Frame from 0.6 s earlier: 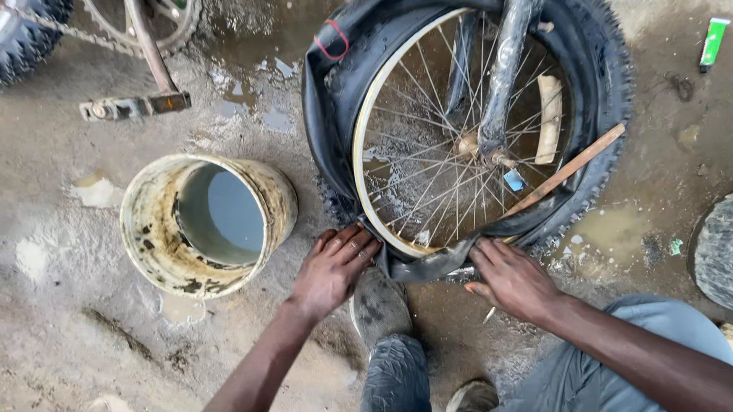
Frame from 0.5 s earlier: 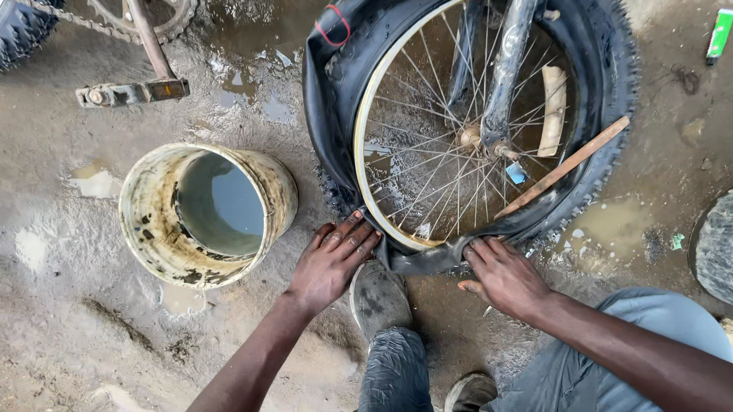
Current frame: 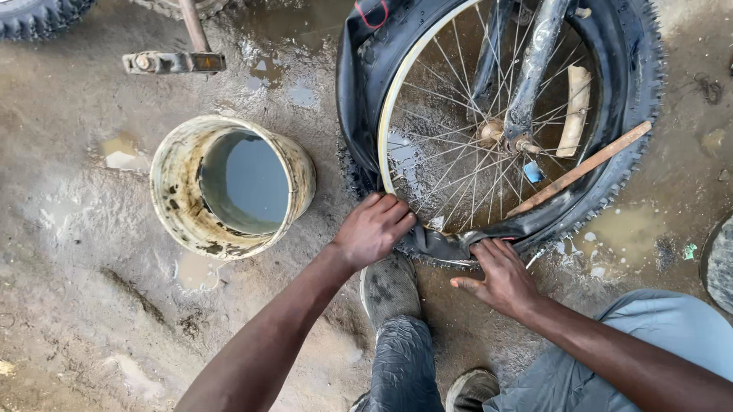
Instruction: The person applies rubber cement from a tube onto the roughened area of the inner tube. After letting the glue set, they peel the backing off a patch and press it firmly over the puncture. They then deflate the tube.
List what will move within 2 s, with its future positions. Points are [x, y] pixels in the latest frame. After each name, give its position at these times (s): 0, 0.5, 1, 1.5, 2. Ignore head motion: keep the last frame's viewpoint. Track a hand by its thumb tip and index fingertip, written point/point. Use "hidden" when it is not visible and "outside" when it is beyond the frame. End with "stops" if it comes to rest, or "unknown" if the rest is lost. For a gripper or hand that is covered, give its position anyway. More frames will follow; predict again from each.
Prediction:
black rubber inner tube: [357, 103] [350, 109] [356, 96] [347, 113] [351, 123]
left hand: [407, 230]/[406, 225] [410, 224]/[416, 218] [381, 224]/[405, 202] [393, 208]/[398, 196] [415, 195]/[412, 181]
right hand: [451, 287]/[472, 256] [413, 308]/[430, 299] [397, 300]/[392, 253] [412, 318]/[419, 296] [398, 309]/[401, 275]

